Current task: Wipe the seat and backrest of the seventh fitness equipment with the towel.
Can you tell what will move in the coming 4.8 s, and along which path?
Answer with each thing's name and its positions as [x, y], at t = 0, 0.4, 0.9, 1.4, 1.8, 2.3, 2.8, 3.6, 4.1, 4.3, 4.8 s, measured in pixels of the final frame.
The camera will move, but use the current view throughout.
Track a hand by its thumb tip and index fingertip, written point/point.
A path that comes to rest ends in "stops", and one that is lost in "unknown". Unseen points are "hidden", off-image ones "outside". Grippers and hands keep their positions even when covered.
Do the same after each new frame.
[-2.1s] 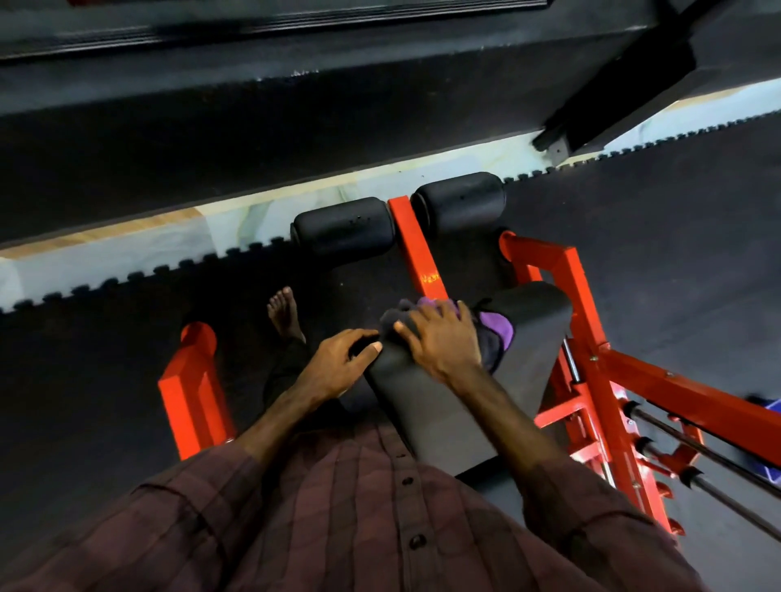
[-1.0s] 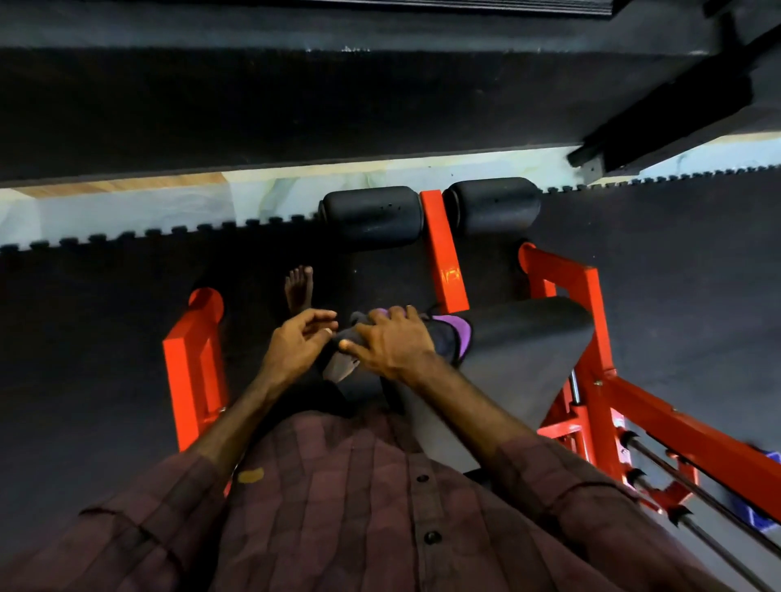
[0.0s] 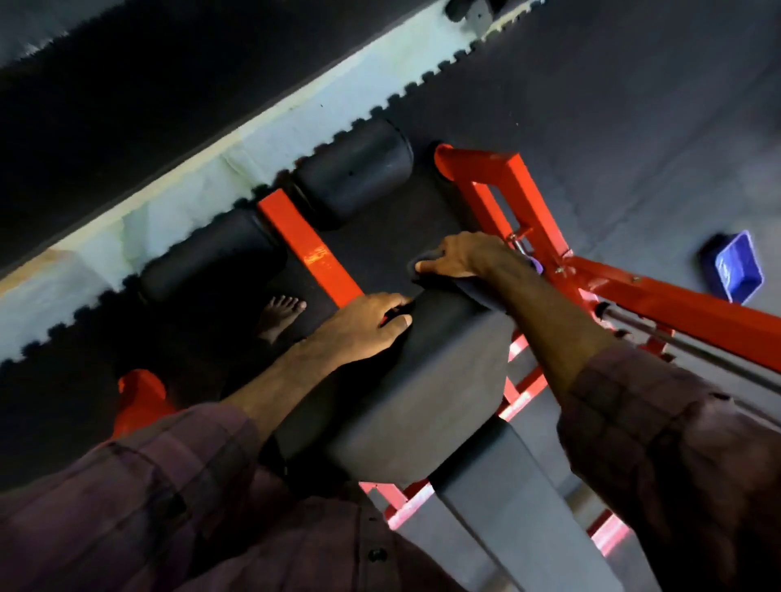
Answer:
grey and purple towel: [470, 281] [499, 294] [503, 348] [494, 377] [491, 403] [472, 448] [463, 455] [389, 484] [329, 477] [325, 452] [353, 414]
left hand: [409, 319]/[408, 303] [453, 291]/[457, 266] [498, 280]/[502, 268] [526, 330]/[522, 322] [512, 380]/[520, 368] [503, 402]/[503, 374] [497, 401]/[507, 386] [494, 366]/[508, 349] [478, 354]/[498, 347] [461, 353]/[483, 350] [300, 242]/[324, 243]
right hand: [415, 262]/[442, 260] [504, 256]/[493, 283] [531, 306]/[504, 329] [523, 348]/[502, 350] [521, 390]/[504, 383] [472, 445]/[481, 441] [462, 453]/[468, 453] [397, 481]/[393, 488] [327, 467]/[336, 486] [281, 419]/[334, 452] [334, 373]/[381, 347]

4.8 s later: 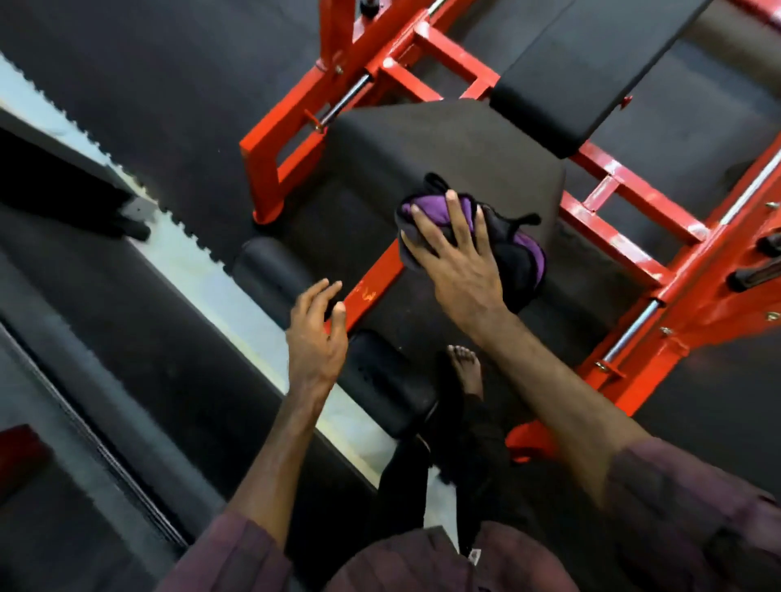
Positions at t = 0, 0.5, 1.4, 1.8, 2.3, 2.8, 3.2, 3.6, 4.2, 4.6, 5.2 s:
grey and purple towel: [476, 238] [400, 383] [390, 352] [368, 370] [382, 397] [388, 407] [362, 368] [369, 354] [362, 371] [387, 380] [385, 393]
black foam leg roller: [384, 381] [384, 381] [375, 380] [377, 384] [373, 361] [377, 361] [386, 389] [383, 384] [382, 398] [367, 365] [371, 359]
left hand: [334, 310]/[334, 291] [353, 393]/[335, 378] [367, 392]/[331, 378] [368, 403]/[342, 381] [358, 413]/[359, 406] [362, 394]/[380, 384] [358, 387]/[353, 383] [356, 386]/[344, 388] [363, 403]/[378, 394] [361, 378]/[358, 381] [359, 395]/[377, 381]
right hand: [442, 263]/[411, 224] [405, 399]/[397, 366] [373, 355]/[372, 333] [360, 399]/[348, 363] [370, 432]/[343, 406] [389, 434]/[363, 403] [374, 400]/[358, 365] [374, 368]/[360, 337] [368, 395]/[342, 366] [393, 395]/[371, 363] [391, 417]/[363, 383]

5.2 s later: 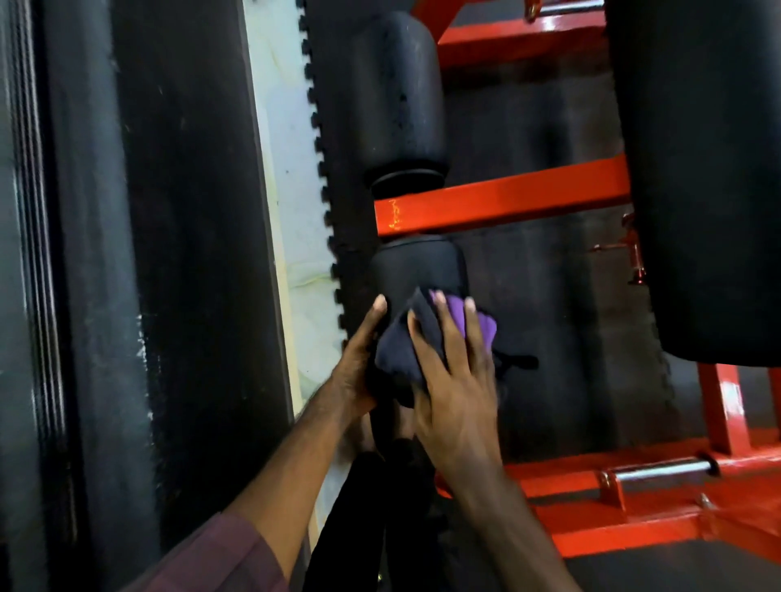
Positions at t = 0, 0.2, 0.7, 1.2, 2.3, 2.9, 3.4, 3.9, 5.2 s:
grey and purple towel: [433, 336] [429, 265] [448, 270] [434, 302] [430, 278] [473, 85] [405, 32] [443, 79] [406, 18]
black foam leg roller: [420, 287] [410, 332] [415, 324] [405, 332] [402, 335] [421, 327] stops
black foam leg roller: [399, 100] [399, 100] [399, 100] [399, 100] [399, 100] [399, 100] [381, 109] [390, 105] [381, 116]
left hand: [382, 315]/[414, 315] [394, 308]/[413, 308] [400, 294]/[390, 309] [383, 297]/[412, 304] [381, 318]/[387, 316] [346, 138]/[350, 147] [358, 73]/[358, 92] [357, 72]/[350, 86] [360, 109]/[347, 109]
right hand: [419, 370]/[416, 302] [419, 302]/[421, 241] [442, 305]/[451, 247] [427, 330]/[421, 266] [416, 312]/[408, 253] [453, 136]/[472, 53] [384, 36]/outside [437, 30]/[444, 54] [385, 57]/[404, 5]

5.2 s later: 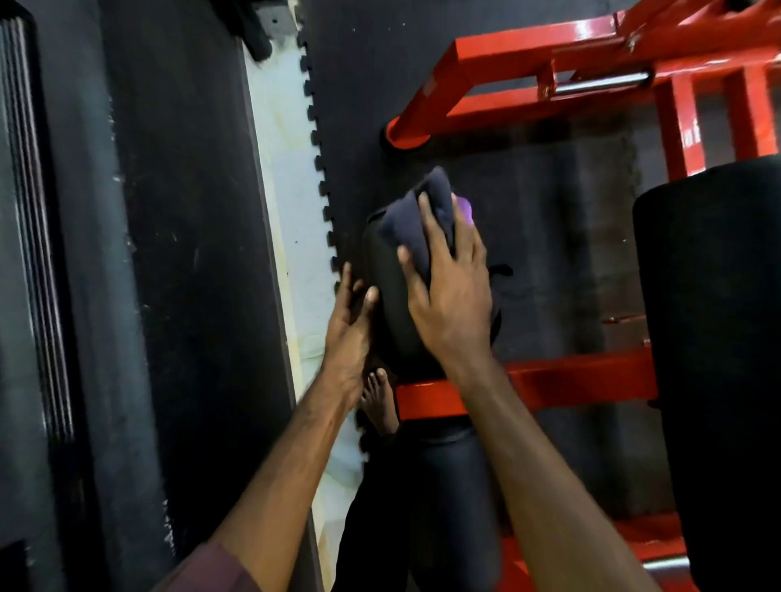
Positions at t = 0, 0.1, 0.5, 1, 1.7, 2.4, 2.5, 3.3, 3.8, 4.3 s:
grey and purple towel: [427, 229] [429, 299] [427, 211] [445, 214] [429, 307] [437, 283] [427, 227] [436, 323] [429, 291] [426, 266]
black foam leg roller: [400, 293] [410, 262] [407, 295] [411, 290] [411, 263] [409, 263] [400, 293] [413, 257] [408, 258] [398, 267]
left hand: [379, 293]/[365, 275] [378, 298]/[389, 296] [393, 290]/[388, 279] [413, 281]/[371, 271] [377, 282]/[382, 286] [394, 283]/[390, 273] [374, 276]/[383, 274] [410, 272]/[379, 265] [391, 299]/[371, 271] [394, 268]/[390, 270]
right hand: [407, 268]/[425, 215] [404, 335]/[417, 273] [412, 233]/[434, 182] [431, 237]/[455, 191] [405, 344]/[416, 279] [412, 303]/[427, 243] [411, 256]/[427, 205] [407, 354]/[421, 288] [412, 336]/[422, 273] [416, 296]/[429, 237]

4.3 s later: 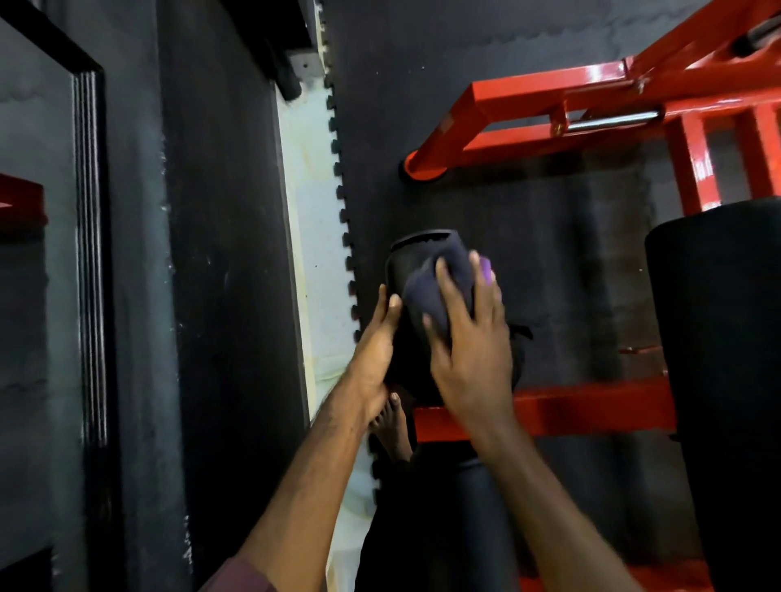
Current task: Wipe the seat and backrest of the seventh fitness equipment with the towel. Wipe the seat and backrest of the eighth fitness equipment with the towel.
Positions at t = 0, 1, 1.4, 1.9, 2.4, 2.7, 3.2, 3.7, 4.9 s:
grey and purple towel: [445, 293] [438, 289] [455, 268] outside hidden hidden hidden hidden hidden
black foam leg roller: [417, 293] [418, 319] [441, 341] [441, 341] hidden hidden hidden hidden hidden
left hand: [415, 294]/[410, 296] [367, 310]/[402, 313] [378, 308]/[369, 294] outside unknown
right hand: [435, 322]/[449, 266] [399, 320]/[394, 280] [439, 291]/[430, 243] outside unknown

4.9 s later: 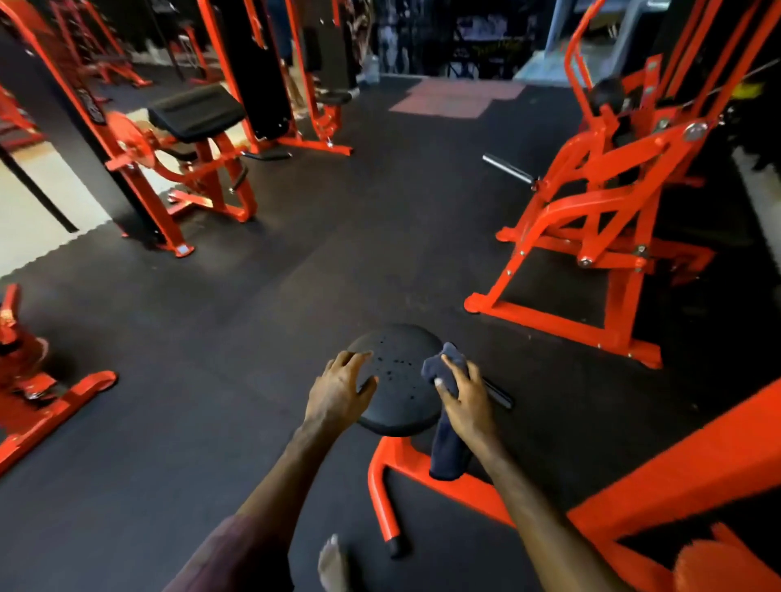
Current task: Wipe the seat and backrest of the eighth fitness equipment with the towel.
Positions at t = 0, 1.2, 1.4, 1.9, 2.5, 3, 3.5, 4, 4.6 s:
grey and purple towel: [447, 403] [425, 376] [434, 359] [436, 357] [425, 366] [427, 360] [421, 371] [420, 372] [407, 385]
left hand: [375, 377]/[368, 353] [365, 339]/[369, 326] [364, 340]/[367, 327] [365, 340]/[368, 328] [356, 351]/[355, 338] [358, 373]/[344, 365] [358, 343]/[356, 334] [361, 339]/[362, 328] [351, 359]/[344, 349]
right hand: [437, 378]/[443, 363] [413, 372]/[434, 362] [420, 362]/[441, 354] [425, 356]/[444, 348] [411, 365]/[432, 353] [409, 367]/[428, 351] [406, 373]/[424, 356] [401, 379]/[421, 363] [390, 389]/[410, 370]

